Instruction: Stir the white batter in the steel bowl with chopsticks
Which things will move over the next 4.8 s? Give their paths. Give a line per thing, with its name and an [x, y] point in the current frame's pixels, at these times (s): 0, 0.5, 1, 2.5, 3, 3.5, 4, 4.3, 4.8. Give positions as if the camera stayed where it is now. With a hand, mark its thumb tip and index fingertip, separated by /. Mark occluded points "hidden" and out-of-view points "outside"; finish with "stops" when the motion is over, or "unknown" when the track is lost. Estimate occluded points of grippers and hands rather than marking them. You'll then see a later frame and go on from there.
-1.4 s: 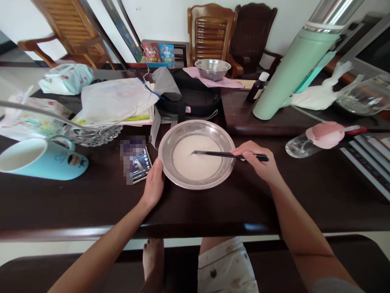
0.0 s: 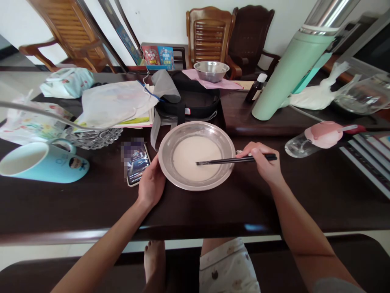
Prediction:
pair of black chopsticks: [236, 160] [228, 159] [237, 155] [233, 160] [239, 157] [235, 163] [235, 156] [230, 159] [238, 154]
left hand: [159, 159]/[170, 149] [161, 159]/[169, 150] [163, 160]/[169, 149] [161, 161]/[163, 166] [161, 162]/[163, 168] [161, 162]/[166, 155] [163, 160]/[173, 155] [162, 161]/[170, 153] [161, 161]/[169, 151]
right hand: [250, 148]/[238, 157] [241, 155]/[232, 158] [248, 147]/[237, 153] [245, 153]/[236, 159] [251, 147]/[240, 155] [250, 149]/[239, 158] [248, 148]/[237, 155] [244, 152]/[234, 158] [250, 146]/[239, 153]

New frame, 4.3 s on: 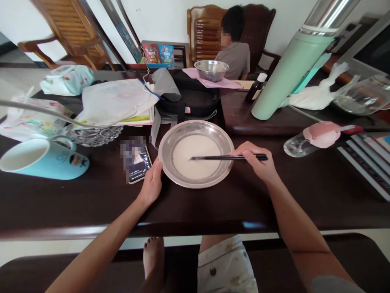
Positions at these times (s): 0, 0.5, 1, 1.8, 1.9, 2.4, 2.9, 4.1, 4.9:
pair of black chopsticks: [229, 158] [237, 153] [241, 159] [240, 159] [230, 161] [232, 154] [240, 156] stops
right hand: [243, 151]/[233, 156] [249, 145]/[238, 152] [256, 143]/[244, 153] [254, 145]/[242, 155] [245, 151]/[234, 158] [243, 150]/[234, 155] [254, 145]/[242, 153] [253, 145]/[239, 154] [252, 145]/[239, 155]

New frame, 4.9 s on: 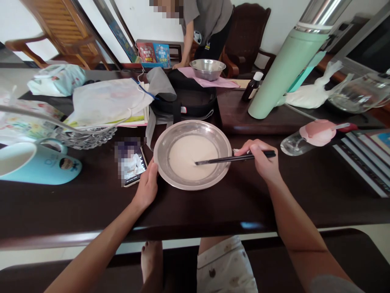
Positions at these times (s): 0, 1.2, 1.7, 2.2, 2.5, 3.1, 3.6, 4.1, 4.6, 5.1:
pair of black chopsticks: [235, 159] [232, 160] [224, 159] [231, 154] [225, 157] [233, 160] [224, 160] [230, 154] [235, 158] [226, 162]
right hand: [248, 145]/[236, 155] [245, 147]/[234, 157] [237, 153]/[228, 158] [242, 148]/[232, 154] [237, 153]/[228, 157] [246, 147]/[234, 157] [236, 154]/[227, 158] [242, 148]/[231, 155] [248, 146]/[234, 156] [240, 152]/[230, 159]

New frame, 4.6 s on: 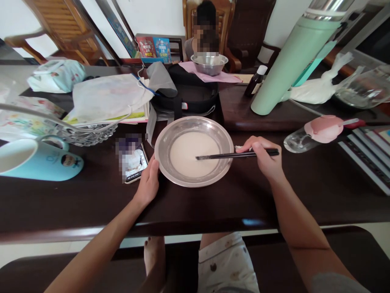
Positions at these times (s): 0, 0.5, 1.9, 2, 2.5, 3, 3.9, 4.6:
pair of black chopsticks: [237, 155] [228, 159] [235, 151] [239, 156] [227, 159] [228, 152] [239, 155] [237, 152]
right hand: [250, 142]/[236, 153] [242, 148]/[231, 156] [247, 144]/[236, 151] [251, 142]/[238, 152] [242, 148]/[232, 155] [242, 148]/[232, 153] [252, 141]/[239, 150] [248, 142]/[236, 151]

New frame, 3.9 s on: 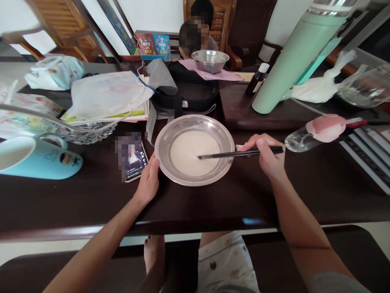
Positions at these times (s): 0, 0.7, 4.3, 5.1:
pair of black chopsticks: [240, 154] [237, 151] [225, 155] [227, 154]
right hand: [253, 140]/[240, 149] [250, 141]/[237, 149] [241, 147]/[231, 153] [242, 146]/[232, 153]

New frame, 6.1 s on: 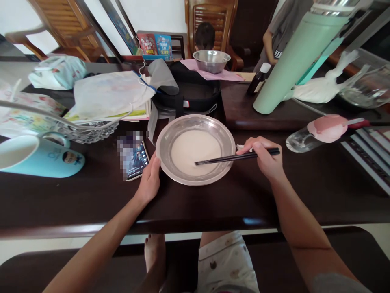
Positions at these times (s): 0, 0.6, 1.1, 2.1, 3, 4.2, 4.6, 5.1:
pair of black chopsticks: [237, 157] [233, 153] [235, 156] [230, 158] [230, 156] [228, 157] [230, 153] [235, 153]
left hand: [158, 156]/[165, 144] [156, 157]/[162, 155] [155, 161]/[159, 157] [156, 160]/[159, 170] [155, 162]/[158, 170] stops
right hand: [251, 143]/[238, 153] [247, 145]/[235, 152] [250, 144]/[238, 153] [246, 147]/[236, 155] [244, 146]/[235, 156] [242, 148]/[233, 154] [244, 146]/[235, 153] [249, 143]/[238, 152]

